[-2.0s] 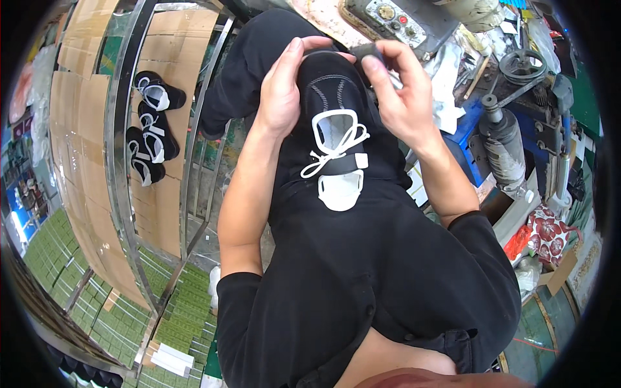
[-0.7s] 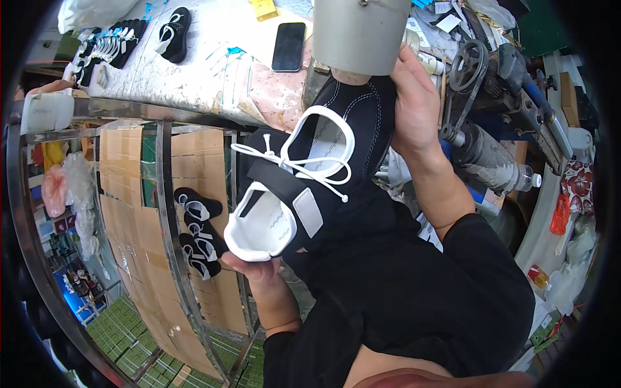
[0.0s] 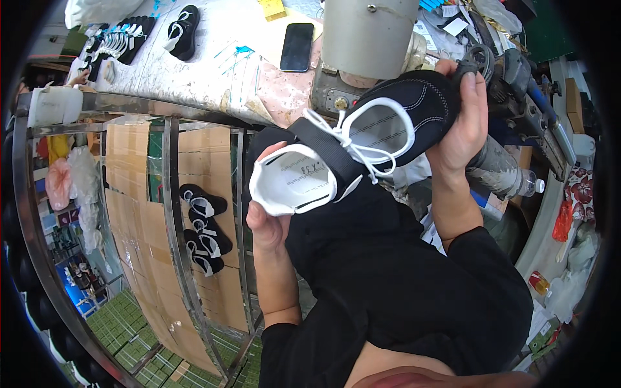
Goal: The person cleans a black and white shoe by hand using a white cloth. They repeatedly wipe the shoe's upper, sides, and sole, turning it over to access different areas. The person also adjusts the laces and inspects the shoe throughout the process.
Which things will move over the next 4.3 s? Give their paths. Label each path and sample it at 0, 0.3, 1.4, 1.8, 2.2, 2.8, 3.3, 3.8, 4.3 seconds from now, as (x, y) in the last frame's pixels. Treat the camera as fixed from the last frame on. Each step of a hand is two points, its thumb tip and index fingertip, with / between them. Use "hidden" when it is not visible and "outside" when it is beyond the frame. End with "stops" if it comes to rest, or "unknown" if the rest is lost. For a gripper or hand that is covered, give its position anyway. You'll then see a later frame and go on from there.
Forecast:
black shoe with white laces: (354, 141) (360, 139) (409, 116) (406, 116) (412, 137) (421, 138) (420, 133) (365, 126) (345, 125)
small dark cleaning block: (466, 70) (467, 80) (518, 124) (515, 116) (512, 113) (528, 115) (529, 116) (471, 85) (456, 74)
left hand: (252, 206)/(277, 144) (283, 199)/(271, 131) (337, 159)/(303, 56) (333, 151)/(297, 53) (327, 158)/(326, 98) (303, 109)/(338, 99) (303, 72)/(339, 65) (263, 95)/(301, 106) (232, 107)/(273, 105)
right hand: (472, 76)/(451, 62) (472, 87)/(452, 74) (520, 129)/(516, 117) (514, 121)/(512, 109) (515, 120)/(509, 109) (533, 122)/(519, 108) (534, 123)/(521, 105) (477, 90)/(469, 85) (460, 78)/(450, 74)

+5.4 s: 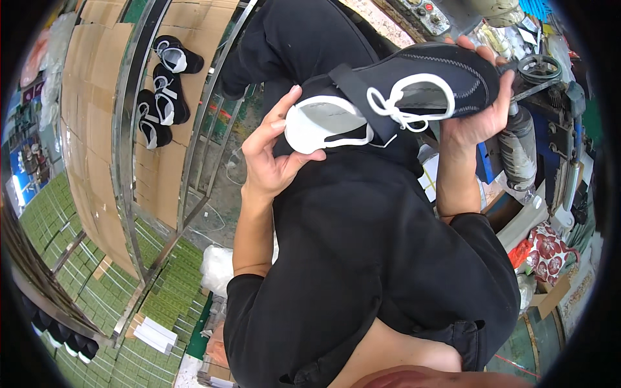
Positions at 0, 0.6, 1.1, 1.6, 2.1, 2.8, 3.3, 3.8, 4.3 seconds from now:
black shoe with white laces: (393, 100) (361, 99) (328, 87) (324, 84) (325, 86) (330, 53) outside outside hidden
black shoe with white laces: (178, 55) (178, 55) (178, 55) (178, 55) (178, 55) (178, 55) (178, 55) (185, 50) (317, 62)
small dark cleaning block: (506, 68) (439, 37) outside (342, 28) (347, 9) outside (402, 60) (395, 79) hidden
left hand: (326, 158)/(282, 112) (301, 118)/(294, 109) (302, 74)/(287, 35) (318, 48)/(308, 9) (314, 49)/(305, 14) (303, 95)/(297, 61) outside (209, 65)/(194, 70) (301, 139)/(282, 130)
right hand: (509, 76)/(487, 48) (445, 40)/(410, 32) outside/(342, 5) (349, 35)/(348, 23) (341, 26)/(345, 17) outside (403, 61)/(406, 56) (382, 78)/(386, 68) (401, 17)/(384, 1)

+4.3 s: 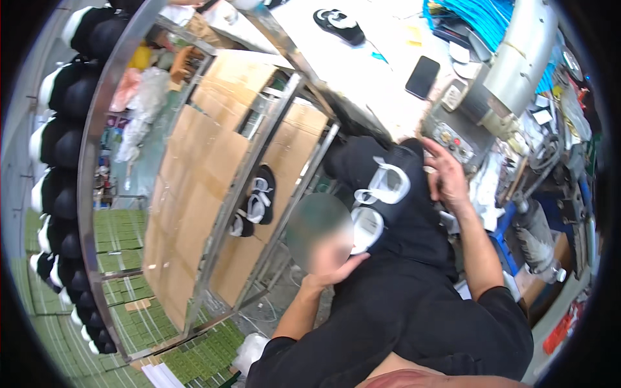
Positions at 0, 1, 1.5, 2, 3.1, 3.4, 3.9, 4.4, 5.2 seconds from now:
black shoe with white laces: (380, 199) (449, 159) (428, 185) (473, 150) (478, 151) (493, 166) (510, 177) (507, 171) (479, 150)
left hand: (365, 253)/(353, 245) (389, 207)/(370, 158) (412, 196)/(397, 172) (432, 156)/(428, 139) (417, 153)/(404, 113) (436, 162)/(428, 116) (455, 181)/(440, 133) (451, 161)/(436, 128) (413, 110)/(409, 111)
right hand: (435, 160)/(426, 143) (500, 145)/(488, 128) (457, 181)/(464, 158) (504, 153)/(504, 132) (539, 185)/(528, 158) (550, 213)/(546, 183) (568, 230)/(562, 200) (564, 220)/(553, 195) (536, 192)/(521, 180)

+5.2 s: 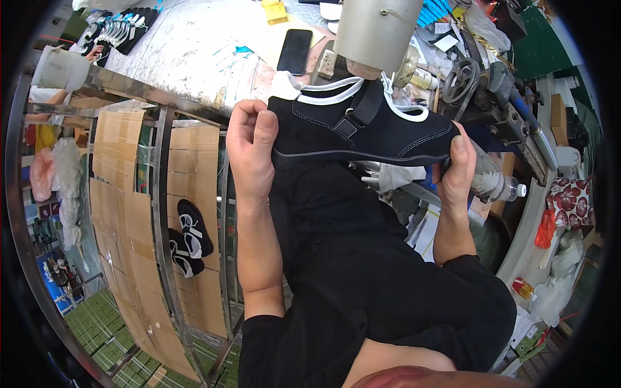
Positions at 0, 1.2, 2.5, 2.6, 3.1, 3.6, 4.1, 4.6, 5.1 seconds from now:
black shoe with white laces: (359, 124) (337, 194) (294, 226) (294, 226) (295, 227) (296, 226) (314, 208) (298, 216) (305, 231)
small dark cleaning block: hidden hidden (328, 158) (328, 158) (273, 186) (273, 179) (322, 123) (333, 127) (347, 162)
left hand: (267, 109)/(268, 109) (307, 219)/(307, 213) (278, 204)/(264, 177) (274, 205)/(258, 180) (271, 209)/(255, 184) (274, 207)/(261, 182) (323, 238)/(279, 200) (302, 255)/(247, 234) (290, 260)/(252, 237)
right hand: (456, 133)/(435, 122) (375, 165)/(372, 145) (315, 150)/(314, 141) (321, 157)/(318, 146) (283, 196)/(278, 190) (284, 191)/(280, 182) (322, 126)/(319, 123) (335, 128)/(328, 129) (347, 165)/(342, 165)

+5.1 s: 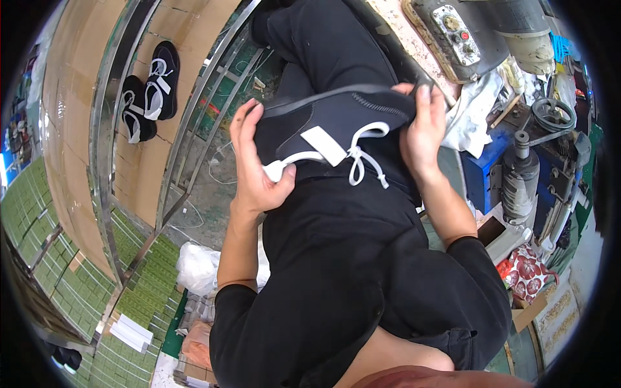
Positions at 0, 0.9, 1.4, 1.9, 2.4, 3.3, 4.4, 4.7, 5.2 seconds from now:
black shoe with white laces: (332, 131) (318, 151) (321, 159) (317, 142) (313, 110) (313, 113) hidden hidden hidden
black shoe with white laces: (162, 81) (162, 81) (162, 81) (162, 81) (162, 81) (162, 81) (162, 81) (161, 79) (274, 47)
small dark cleaning block: (424, 83) (391, 140) (388, 145) (425, 108) (384, 45) (395, 33) (418, 73) (408, 91) hidden
left hand: (289, 161)/(254, 104) (261, 178)/(263, 127) (266, 186)/(264, 136) (257, 172)/(262, 134) (226, 134)/(273, 136) (290, 175)/(237, 112) outside (181, 85)/(158, 87) (276, 108)/(252, 101)
right hand: (424, 87)/(414, 83) (392, 150)/(394, 137) (390, 150)/(391, 138) (424, 113)/(421, 106) (391, 40)/(375, 43) (403, 32)/(360, 28) (423, 72)/(415, 68) (407, 89)/(410, 88) (394, 88)/(386, 75)

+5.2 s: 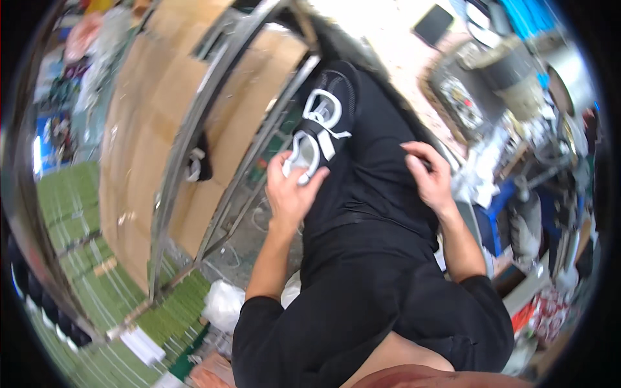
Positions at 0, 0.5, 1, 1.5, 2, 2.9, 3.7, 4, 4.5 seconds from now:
black shoe with white laces: (321, 124) (410, 167) (408, 168) (407, 165) (405, 165) (452, 138) (485, 114) (498, 122) (503, 127)
left hand: (322, 173)/(304, 167) (406, 174)/(399, 153) (399, 172)/(407, 157) (389, 157)/(393, 149) (370, 141)/(377, 137) (386, 185)/(368, 112) (397, 141)/(366, 56) (417, 142)/(384, 58) (434, 122)/(420, 59)
right hand: (411, 158)/(405, 147) (420, 167)/(415, 159) (415, 163)/(403, 158) (423, 171)/(419, 170) (431, 194)/(426, 196) (508, 153)/(509, 122) (542, 147)/(536, 112) (550, 164)/(544, 127) (558, 178)/(538, 140)

